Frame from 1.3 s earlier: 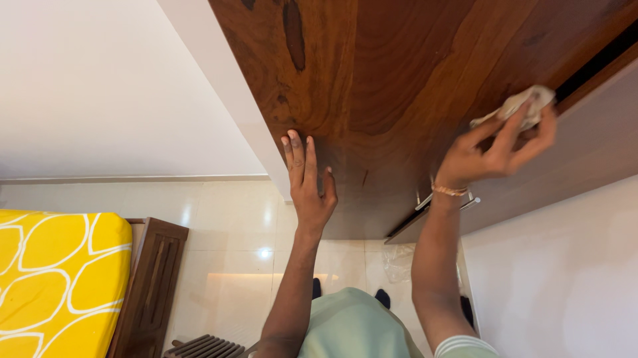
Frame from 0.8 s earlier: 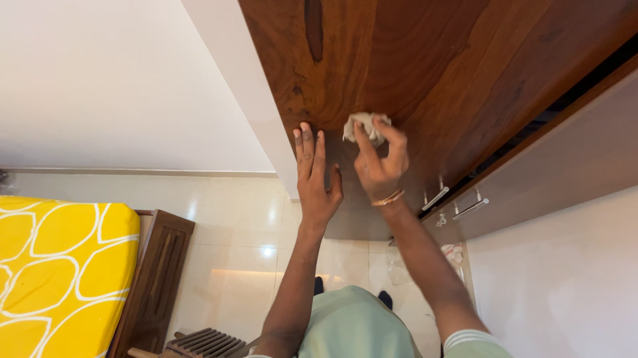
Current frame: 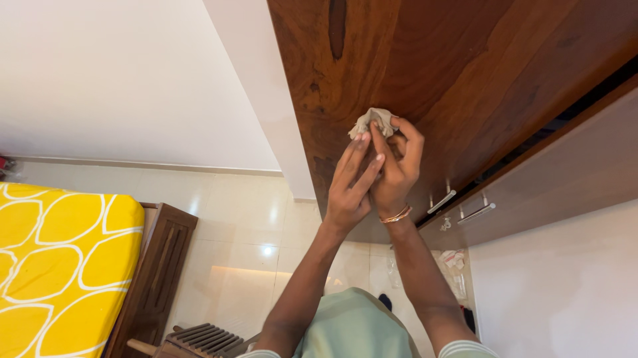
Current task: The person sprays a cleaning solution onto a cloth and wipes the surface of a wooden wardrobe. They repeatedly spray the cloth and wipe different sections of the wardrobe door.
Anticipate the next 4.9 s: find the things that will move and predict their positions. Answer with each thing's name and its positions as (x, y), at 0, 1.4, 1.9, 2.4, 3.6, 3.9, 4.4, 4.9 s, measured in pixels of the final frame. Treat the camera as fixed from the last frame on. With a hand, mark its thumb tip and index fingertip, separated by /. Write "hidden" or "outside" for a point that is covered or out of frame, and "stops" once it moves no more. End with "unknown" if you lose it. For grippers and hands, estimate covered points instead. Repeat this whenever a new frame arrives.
beige cleaning cloth: (373, 123) (343, 79) (326, 72) (339, 129) (407, 108) (376, 116) (434, 132) (493, 76)
left hand: (372, 172)/(381, 155) (345, 96)/(356, 86) (325, 82)/(335, 72) (342, 136)/(349, 131) (398, 124)/(417, 115) (380, 122)/(390, 117) (435, 142)/(452, 136) (486, 91)/(511, 81)
right hand: (370, 139)/(375, 124) (426, 134)/(450, 113) (415, 137)/(438, 114) (413, 141)/(431, 121) (420, 146)/(429, 127) (431, 150)/(438, 131) (475, 161)/(494, 136) (488, 171)/(509, 145)

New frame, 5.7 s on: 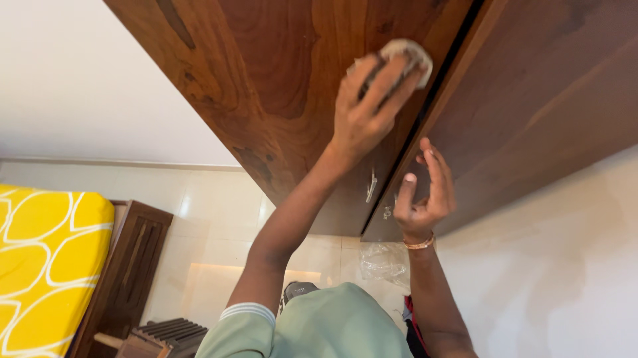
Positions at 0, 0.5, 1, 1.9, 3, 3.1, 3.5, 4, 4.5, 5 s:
beige cleaning cloth: (404, 64) (341, 174) (338, 249) outside outside outside outside (362, 296) (333, 224) (366, 205)
clear spray bottle with red and white trigger: hidden hidden hidden outside outside outside outside outside (360, 290) (446, 242)
left hand: (402, 81)/(417, 68) (326, 166)/(331, 153) (338, 246)/(351, 230) outside outside outside outside (345, 291)/(360, 279) (312, 227)/(323, 214) (349, 214)/(352, 199)
right hand: (415, 171)/(427, 147) (402, 222)/(408, 205) (350, 280)/(366, 267) outside outside outside outside outside/(444, 341) (368, 249)/(373, 244) (429, 212)/(428, 215)

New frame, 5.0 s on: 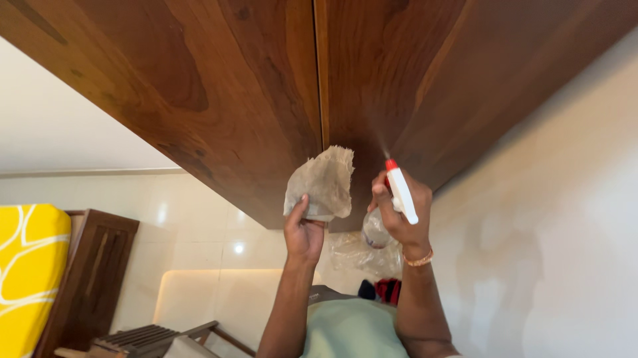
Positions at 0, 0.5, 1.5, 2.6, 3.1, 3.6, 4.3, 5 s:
beige cleaning cloth: (322, 185) (333, 173) (324, 176) (331, 186) (349, 195) (301, 204) (320, 288) outside
clear spray bottle with red and white trigger: (385, 209) (430, 195) (416, 218) (435, 227) (435, 249) (308, 260) (343, 357) outside
left hand: (303, 197)/(308, 182) (316, 189)/(317, 171) (301, 185)/(310, 172) (310, 198)/(313, 180) (326, 202)/(333, 188) (276, 205)/(291, 194) (299, 283)/(314, 275) outside
right hand: (373, 180)/(376, 185) (413, 174)/(411, 171) (443, 181)/(440, 182) (448, 181)/(443, 186) (446, 213)/(446, 207) (333, 237)/(349, 230) (387, 342)/(397, 335) outside

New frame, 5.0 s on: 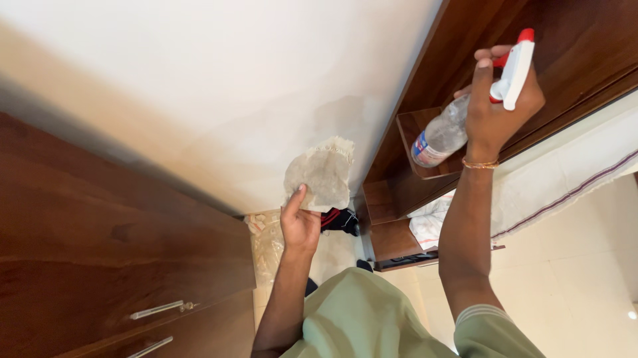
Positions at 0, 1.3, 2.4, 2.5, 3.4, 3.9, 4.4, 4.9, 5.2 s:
beige cleaning cloth: (321, 176) (289, 179) outside outside hidden hidden outside outside outside
clear spray bottle with red and white trigger: (461, 117) (541, 188) hidden hidden hidden hidden hidden hidden hidden
left hand: (301, 189)/(303, 176) (235, 198)/(248, 165) (96, 254)/(69, 245) (96, 213)/(62, 196) unknown
right hand: (484, 58)/(491, 51) (302, 174)/(298, 154) (21, 202)/outside (30, 191)/outside unknown

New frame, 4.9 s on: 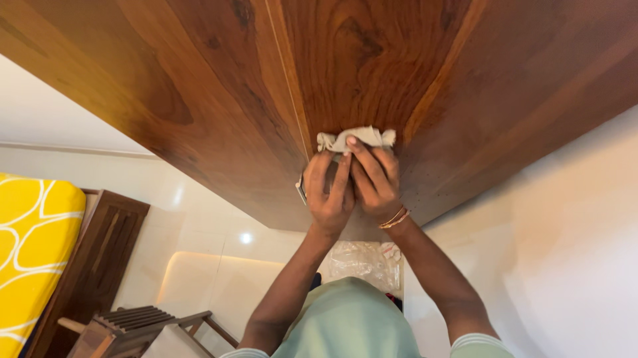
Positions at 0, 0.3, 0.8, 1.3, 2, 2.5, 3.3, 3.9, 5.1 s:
beige cleaning cloth: (357, 140) (427, 159) (473, 155) (482, 107) (464, 109) (490, 150) (382, 78) (423, 91) (492, 137)
left hand: (345, 169)/(347, 153) (409, 196)/(417, 170) (443, 198)/(468, 170) (458, 163)/(477, 131) (433, 167)/(448, 133) (462, 192)/(485, 166) (369, 141)/(365, 106) (413, 149)/(414, 116) (457, 179)/(480, 152)
right hand: (352, 162)/(355, 155) (417, 174)/(425, 165) (469, 166)/(478, 160) (477, 131)/(491, 124) (445, 131)/(462, 123) (479, 164)/(496, 158) (374, 110)/(380, 94) (421, 125)/(431, 112) (470, 148)/(491, 143)

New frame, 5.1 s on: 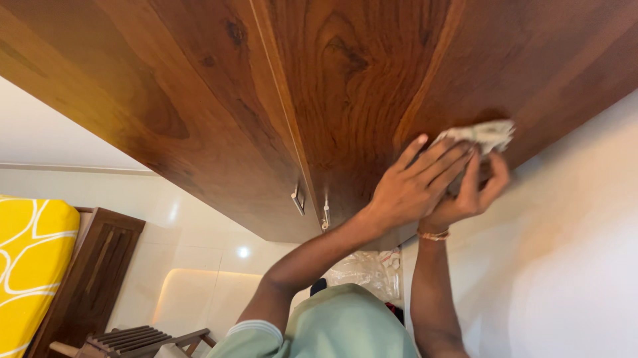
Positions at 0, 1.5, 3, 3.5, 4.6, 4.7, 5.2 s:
beige cleaning cloth: (478, 137) (343, 152) (373, 126) (436, 146) (471, 112) (449, 135) (473, 103)
left hand: (447, 178)/(468, 152) (329, 178)/(332, 158) (332, 168)/(326, 144) (339, 166)/(322, 139) (342, 170)/(317, 142) stops
right hand: (458, 148)/(478, 144) (350, 168)/(346, 156) (347, 154)/(354, 134) (404, 160)/(415, 141) (448, 136)/(450, 112) (433, 148)/(433, 127) (450, 130)/(468, 106)

